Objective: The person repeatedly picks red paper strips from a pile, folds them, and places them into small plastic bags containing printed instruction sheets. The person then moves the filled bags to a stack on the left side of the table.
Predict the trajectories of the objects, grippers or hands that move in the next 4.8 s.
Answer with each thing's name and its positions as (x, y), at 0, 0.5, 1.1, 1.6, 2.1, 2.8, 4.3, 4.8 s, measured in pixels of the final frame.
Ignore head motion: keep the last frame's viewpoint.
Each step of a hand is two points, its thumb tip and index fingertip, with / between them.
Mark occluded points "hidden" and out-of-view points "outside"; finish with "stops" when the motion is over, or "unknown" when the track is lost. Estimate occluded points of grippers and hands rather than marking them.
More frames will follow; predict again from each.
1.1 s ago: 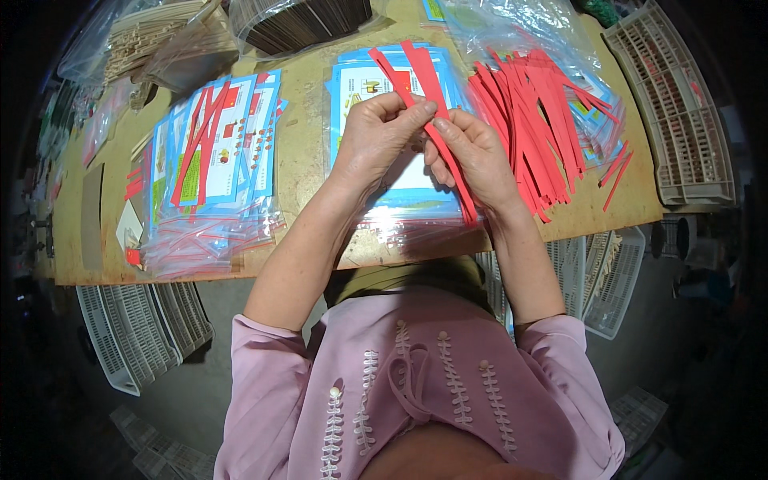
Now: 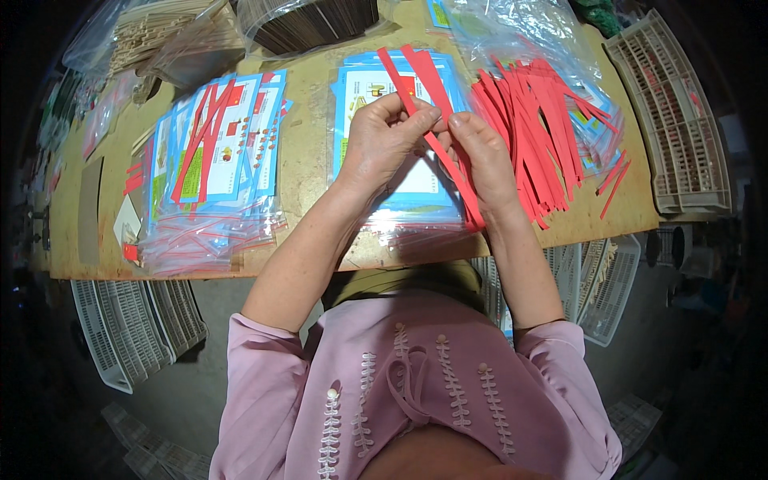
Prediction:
bunch of red paper strips: (450, 127) (449, 129) (451, 132) (451, 131) (469, 126) (518, 142) hidden hidden
left hand: (436, 111)/(434, 110) (430, 104)/(427, 102) (431, 102)/(425, 101) (425, 98)/(418, 98) (418, 90)/(411, 88) (448, 113)/(444, 113) (449, 120)/(451, 117) (442, 111)/(442, 115)
right hand: (453, 118)/(439, 129) (452, 119)/(433, 131) (456, 118)/(437, 129) (455, 118)/(436, 127) (476, 107)/(455, 109) (554, 121)/(555, 111) (454, 137)/(446, 138) (451, 139)/(449, 137)

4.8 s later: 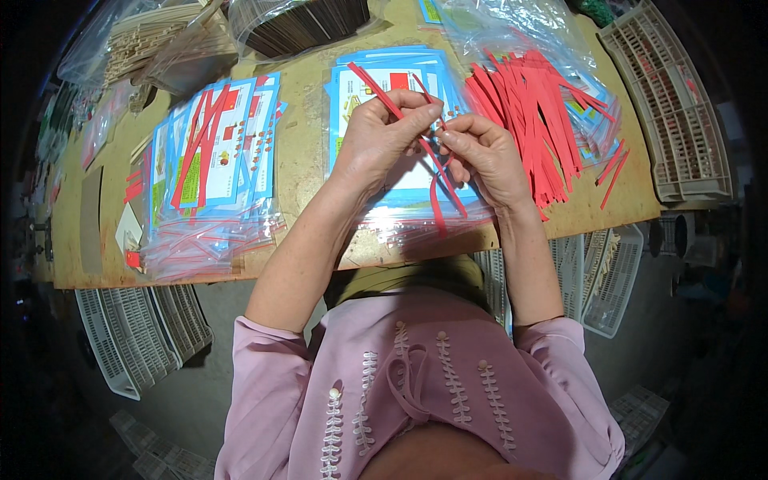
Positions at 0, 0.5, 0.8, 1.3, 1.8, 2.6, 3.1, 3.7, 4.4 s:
few red paper strips: (426, 144) (420, 139) (420, 140) (424, 140) (434, 148) (451, 141) stops
left hand: (436, 106)/(436, 111) (400, 77)/(408, 96) (397, 81)/(403, 100) (410, 88)/(416, 94) (417, 90)/(422, 89) (428, 92)/(437, 93) (423, 93)/(433, 92) (409, 85)/(431, 90) (423, 94)/(427, 99)
right hand: (447, 133)/(444, 132) (443, 137)/(442, 137) (449, 133)/(443, 137) (444, 137)/(433, 145) (445, 135)/(435, 143) (464, 136)/(442, 138) (466, 138)/(449, 145) (471, 134)/(454, 143) (455, 134)/(439, 134)

